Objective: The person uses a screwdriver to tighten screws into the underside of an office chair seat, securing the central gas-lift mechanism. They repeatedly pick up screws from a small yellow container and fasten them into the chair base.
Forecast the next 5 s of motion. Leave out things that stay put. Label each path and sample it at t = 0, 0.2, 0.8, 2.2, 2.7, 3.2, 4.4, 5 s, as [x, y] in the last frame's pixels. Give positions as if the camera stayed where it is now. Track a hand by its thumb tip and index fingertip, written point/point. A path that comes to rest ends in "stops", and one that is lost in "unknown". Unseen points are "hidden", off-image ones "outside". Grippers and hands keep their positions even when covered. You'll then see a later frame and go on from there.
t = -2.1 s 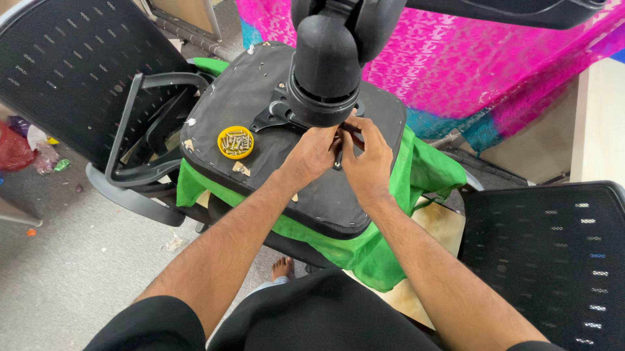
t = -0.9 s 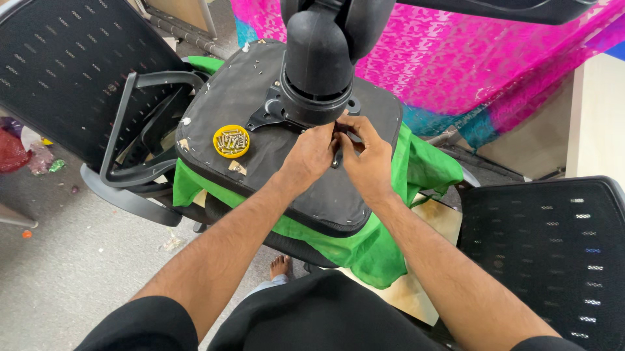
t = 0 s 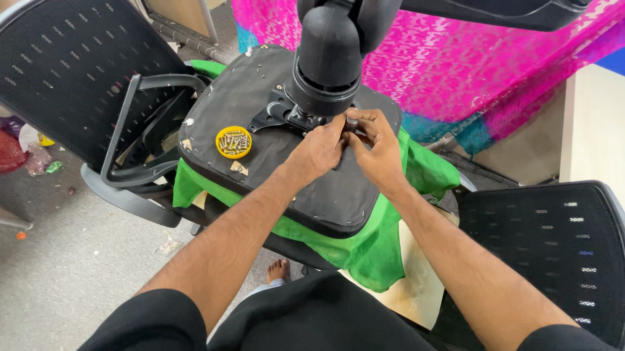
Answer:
red and black screwdriver: [350, 127] [351, 126] [352, 131] [356, 132] [361, 128] [365, 124] [325, 180] [309, 180]
left hand: [344, 140]/[347, 117] [348, 140]/[348, 113] [343, 141]/[347, 118] [351, 142]/[351, 121] [350, 140]/[359, 118] [308, 149]/[313, 132] [220, 136]/[228, 127] [207, 124]/[198, 116]
right hand: [348, 135]/[352, 115] [350, 135]/[352, 116] [349, 137]/[353, 119] [355, 139]/[358, 122] [357, 134]/[365, 120] [363, 125]/[378, 110] [310, 180]/[325, 176] [298, 182]/[314, 171]

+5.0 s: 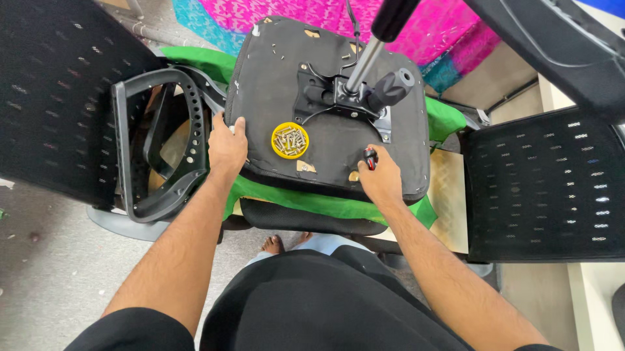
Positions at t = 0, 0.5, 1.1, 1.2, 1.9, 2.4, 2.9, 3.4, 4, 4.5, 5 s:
red and black screwdriver: [370, 159] [358, 146] [362, 144] [368, 140] [352, 143] [343, 139] [272, 100] [228, 110] [226, 112] [229, 129] [235, 165]
left hand: [241, 121]/[220, 114] [248, 124]/[229, 116] [248, 130]/[231, 113] [249, 128]/[242, 110] [298, 157]/[285, 115] [315, 144]/[311, 129] [267, 121]/[264, 116] [241, 115]/[237, 128] [247, 119]/[243, 135] [250, 133]/[249, 148] [265, 165]/[261, 181]
right hand: [361, 163]/[371, 148] [354, 153]/[357, 128] [355, 149]/[365, 133] [360, 142]/[371, 129] [341, 145]/[347, 124] [339, 112]/[355, 98] [367, 107]/[384, 92] [361, 49]/[363, 56] [365, 43]/[363, 57] [363, 39]/[364, 50] [357, 44]/[358, 53]

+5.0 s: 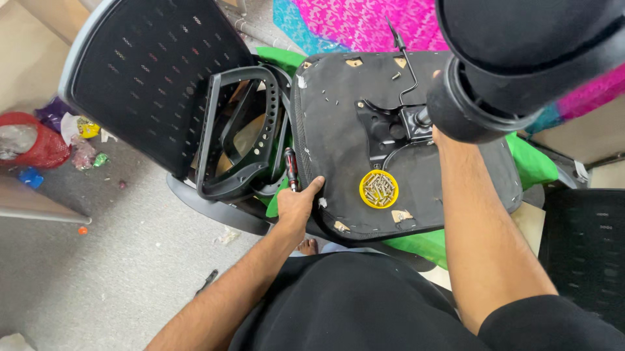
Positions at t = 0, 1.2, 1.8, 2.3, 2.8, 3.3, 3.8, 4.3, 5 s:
office chair seat with gas-lift base: [400, 140] [406, 141] [415, 120] [412, 131] [412, 131] [397, 122] [402, 129] [411, 131] [415, 131]
red and black screwdriver: [292, 174] [286, 109] [291, 136] [278, 142] [286, 150] [304, 165] [307, 160] [318, 170] [325, 174]
left hand: [321, 180]/[313, 194] [317, 121]/[299, 130] [331, 142]/[305, 152] [318, 149]/[288, 159] [318, 163]/[302, 169] [335, 177]/[322, 181] [333, 167]/[326, 181] [349, 178]/[339, 190] [363, 183]/[345, 191]
right hand: [449, 74]/[446, 83] [452, 80]/[448, 91] [460, 44]/[465, 52] [449, 60]/[457, 67] [434, 67]/[441, 75] [421, 69]/[433, 77] [449, 53]/[449, 59] [453, 61]/[451, 69] [445, 64]/[449, 71]

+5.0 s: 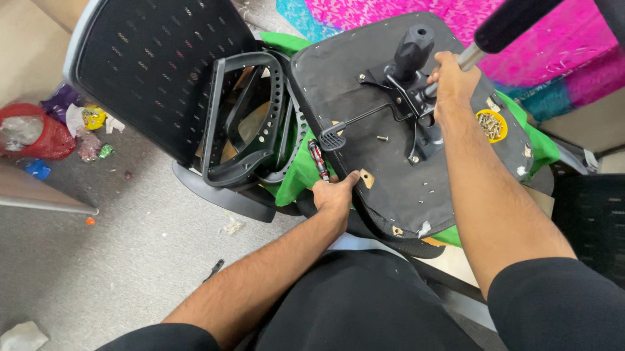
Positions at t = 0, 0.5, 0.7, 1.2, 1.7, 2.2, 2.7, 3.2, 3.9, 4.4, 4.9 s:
red and black screwdriver: [320, 164] [319, 162] [321, 161] [323, 162] [340, 168] [396, 137] [399, 147] [393, 149] [380, 145] [375, 144] [390, 148]
yellow container of screws: [490, 126] [485, 120] [491, 122] [468, 161] [440, 167] stops
left hand: [358, 172]/[341, 181] [355, 173]/[336, 178] [356, 173]/[338, 177] [358, 177]/[339, 179] [352, 184]/[349, 193] [377, 165]/[381, 148] [365, 170]/[378, 148] [361, 168]/[376, 149] [351, 165]/[363, 149] [355, 166]/[361, 150] [374, 172]/[375, 154]
right hand: [440, 54]/[444, 62] [461, 129]/[508, 107] [475, 127]/[514, 112] [454, 171]/[492, 150] [436, 179]/[464, 154] [450, 184]/[451, 174] [434, 177]/[442, 170] [444, 175]/[446, 171] [437, 170]/[438, 167] [439, 168]/[437, 161] [457, 159]/[462, 150]

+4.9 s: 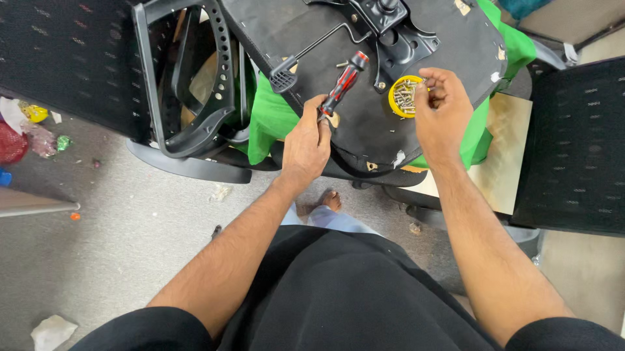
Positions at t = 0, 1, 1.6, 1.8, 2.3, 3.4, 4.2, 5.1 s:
red and black screwdriver: [340, 89] [354, 103] [356, 103] [355, 105] [356, 105] [356, 107] [434, 137] [424, 148]
small metal screw: [414, 84] [395, 152] [378, 153] [373, 154] [371, 153] [370, 160] [372, 145] hidden
left hand: [327, 120]/[325, 99] [363, 136]/[336, 114] [358, 137]/[335, 115] [357, 136]/[336, 115] [355, 137]/[336, 114] [355, 140]/[336, 118] [389, 168]/[385, 137] [372, 170]/[372, 159]
right hand: [419, 86]/[423, 74] [392, 158]/[397, 149] [379, 158]/[382, 152] [376, 162]/[379, 156] [374, 162]/[377, 158] [367, 165]/[375, 160] [421, 148]/[482, 121] [414, 153]/[462, 135]

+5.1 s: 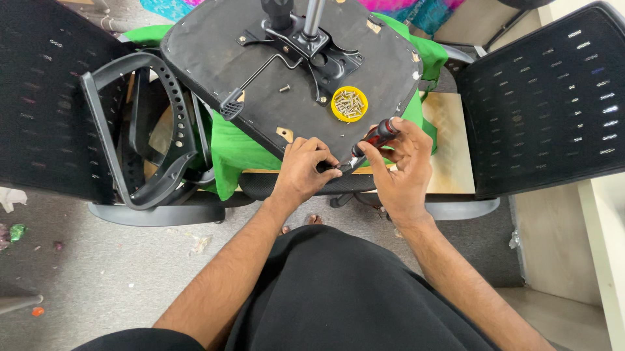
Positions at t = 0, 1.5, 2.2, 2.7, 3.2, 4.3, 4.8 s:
red and black screwdriver: [371, 141] [371, 129] [392, 137] [400, 146] [396, 147] [403, 151] [404, 143]
left hand: [338, 177]/[335, 167] [373, 145]/[378, 102] [379, 153]/[386, 112] [384, 162]/[394, 141] [381, 161]/[397, 119] [392, 166]/[393, 138] [390, 165]/[394, 140]
right hand: [365, 148]/[396, 122] [371, 137]/[391, 116] [393, 150]/[413, 127] [398, 159]/[425, 138] [397, 159]/[420, 143] [392, 156]/[424, 139] [395, 148]/[427, 134]

